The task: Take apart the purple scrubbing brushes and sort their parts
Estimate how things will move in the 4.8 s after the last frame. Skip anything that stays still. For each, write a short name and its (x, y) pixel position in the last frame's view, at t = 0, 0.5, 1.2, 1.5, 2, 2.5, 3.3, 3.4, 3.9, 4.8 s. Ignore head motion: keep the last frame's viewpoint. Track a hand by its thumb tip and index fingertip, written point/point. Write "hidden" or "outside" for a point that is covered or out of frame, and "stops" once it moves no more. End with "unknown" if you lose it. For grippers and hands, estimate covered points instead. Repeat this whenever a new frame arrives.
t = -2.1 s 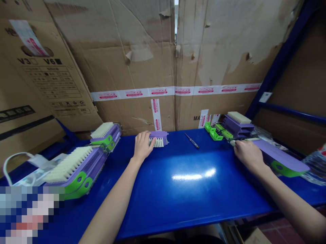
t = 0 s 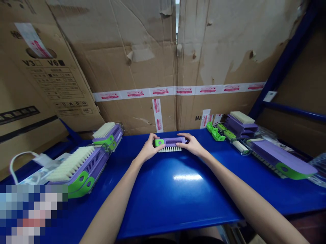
purple scrubbing brush: (171, 143) (170, 142) (171, 140) (174, 141) (174, 140) (175, 138) stops
green plastic end cap: (159, 142) (157, 143) (154, 143) (151, 144) (152, 146) stops
small lime green plate: hidden hidden hidden hidden hidden (154, 127) (176, 143) (177, 142) (184, 141) (226, 134)
metal coil spring: hidden hidden hidden hidden hidden (143, 130) (163, 136) (164, 137) (171, 142) (154, 133)
left hand: (164, 145)/(158, 139) (165, 152)/(162, 136) (163, 149)/(160, 134) (155, 147)/(157, 140) (157, 142)/(157, 141) (133, 133)/(133, 133) (153, 131)/(151, 136) (153, 131)/(152, 135) (169, 142)/(167, 140) (151, 130)/(153, 137)
right hand: (176, 144)/(177, 135) (177, 151)/(176, 132) (179, 149)/(180, 130) (180, 148)/(183, 129) (180, 147)/(184, 129) (181, 144)/(185, 129) (177, 141)/(177, 131) (177, 140)/(177, 131) (181, 135)/(182, 131) (223, 134)/(223, 132)

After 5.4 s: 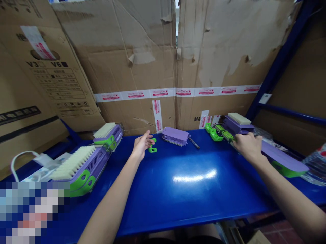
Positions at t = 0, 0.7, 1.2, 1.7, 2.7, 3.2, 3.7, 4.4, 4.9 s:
small lime green plate: (230, 138) (238, 144) stops
metal coil spring: (154, 134) (155, 134) (154, 134) (163, 137) (180, 149) (207, 150) (228, 150) (235, 153) (234, 152)
left hand: (150, 130)/(152, 136) (151, 130)/(152, 136) (151, 130)/(153, 136) (161, 134)/(160, 138) (182, 150)/(181, 146) (160, 139)/(159, 136) (156, 141)/(155, 139) stops
right hand: (235, 141)/(237, 143) (200, 132)/(201, 133) (193, 138)/(198, 147) (189, 140)/(192, 146) (182, 141)/(185, 130) (215, 144)/(220, 133) (232, 155)/(232, 149) (239, 158)/(240, 154) (237, 154)/(241, 154)

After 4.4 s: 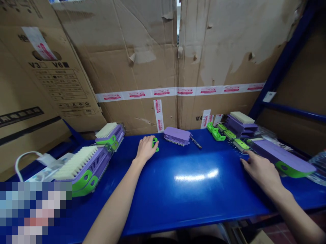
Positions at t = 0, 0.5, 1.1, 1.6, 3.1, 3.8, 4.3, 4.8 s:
purple scrubbing brush: (177, 136) (177, 136) (177, 136) (177, 136) (177, 136) (177, 136) (165, 141) (172, 142)
green plastic end cap: (155, 144) (155, 144) (155, 143) (155, 142) (224, 142) (227, 145) stops
left hand: (158, 141)/(156, 139) (157, 142)/(156, 139) (162, 147)/(157, 140) (162, 144)/(156, 135) (162, 149)/(161, 153) (165, 146)/(162, 149) (170, 145)/(164, 137) (172, 150)/(170, 139)
right hand: (242, 157)/(243, 154) (240, 153)/(244, 153) (225, 143)/(230, 151) (180, 147)/(183, 153) (225, 147)/(228, 147) (195, 137)/(195, 131) (189, 138)/(188, 134) (179, 147)/(180, 133)

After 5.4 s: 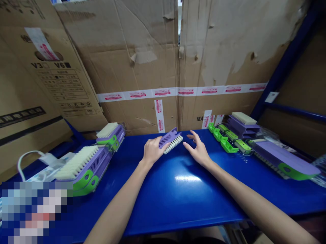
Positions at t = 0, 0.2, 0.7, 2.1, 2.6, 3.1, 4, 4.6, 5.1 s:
purple scrubbing brush: (170, 140) (169, 140) (172, 142) (161, 136) (161, 136) (161, 136) (168, 146) (209, 177) (244, 162)
purple scrubbing brush: (284, 159) (284, 159) (284, 159) (279, 156) hidden hidden (184, 136) stops
left hand: (168, 143)/(163, 138) (167, 141)/(162, 138) (173, 147)/(170, 139) (165, 144)/(164, 137) (165, 145)/(164, 137) (165, 145)/(164, 137) (158, 138)/(159, 139) (154, 138)/(153, 142) (155, 140)/(153, 144)
right hand: (184, 143)/(189, 130) (183, 144)/(187, 132) (183, 143)/(187, 133) (264, 153)/(274, 148) unknown

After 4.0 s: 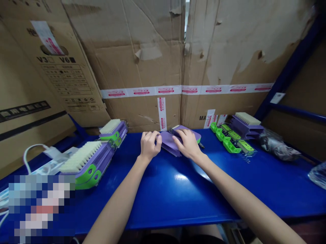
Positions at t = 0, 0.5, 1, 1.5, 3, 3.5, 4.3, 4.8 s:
purple scrubbing brush: (171, 143) (210, 175) (246, 162) (272, 153) (274, 151) stops
purple scrubbing brush: (187, 134) (187, 134) (187, 134) (187, 134) (187, 134) (171, 139) (165, 141) (163, 140)
small screwdriver: (201, 145) (201, 145) (201, 145) (201, 145) hidden hidden hidden (196, 138)
clear plastic cover: (175, 128) (175, 128) (175, 128) (175, 128) (175, 128) (185, 142) (187, 142) (189, 143)
small green brush head with white bristles: (177, 127) (177, 127) (177, 127) (177, 127) (177, 127) (183, 142) (177, 142) (176, 141)
left hand: (160, 136)/(161, 137) (156, 135)/(155, 139) (157, 137)/(155, 141) (157, 137)/(155, 142) (163, 137)/(159, 134) (174, 148)/(170, 139) (173, 152)/(166, 133) (173, 146)/(167, 135)
right hand: (173, 137)/(175, 131) (213, 184)/(206, 167) unknown

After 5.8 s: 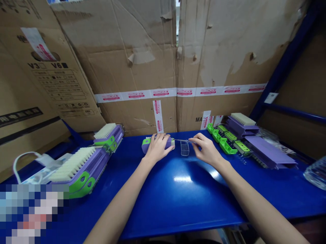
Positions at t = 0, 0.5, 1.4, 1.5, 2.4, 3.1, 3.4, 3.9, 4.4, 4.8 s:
small screwdriver: (187, 141) (186, 142) (183, 146) (188, 139) (202, 145) stops
clear plastic cover: (185, 148) (185, 148) (185, 148) (185, 148) (185, 148) (179, 150) (183, 145) (188, 142) (187, 161) (260, 184)
small green brush head with white bristles: (173, 144) (172, 144) (170, 144) (171, 142) (181, 139) (183, 145) (185, 145) (190, 143) (189, 161) (263, 184)
left hand: (173, 146)/(170, 137) (172, 142)/(172, 138) (172, 141)/(170, 139) (173, 141)/(170, 139) (179, 142)/(178, 137) (168, 141)/(164, 138) (168, 142)/(164, 138) (162, 141)/(156, 136) stops
right hand: (193, 143)/(187, 141) (192, 143)/(186, 143) (189, 147)/(185, 147) (192, 143)/(189, 143) (182, 144)/(183, 131) (179, 144)/(184, 143) (183, 149)/(184, 144) (189, 146)/(188, 143) (194, 166)/(189, 166) (264, 193)/(259, 176)

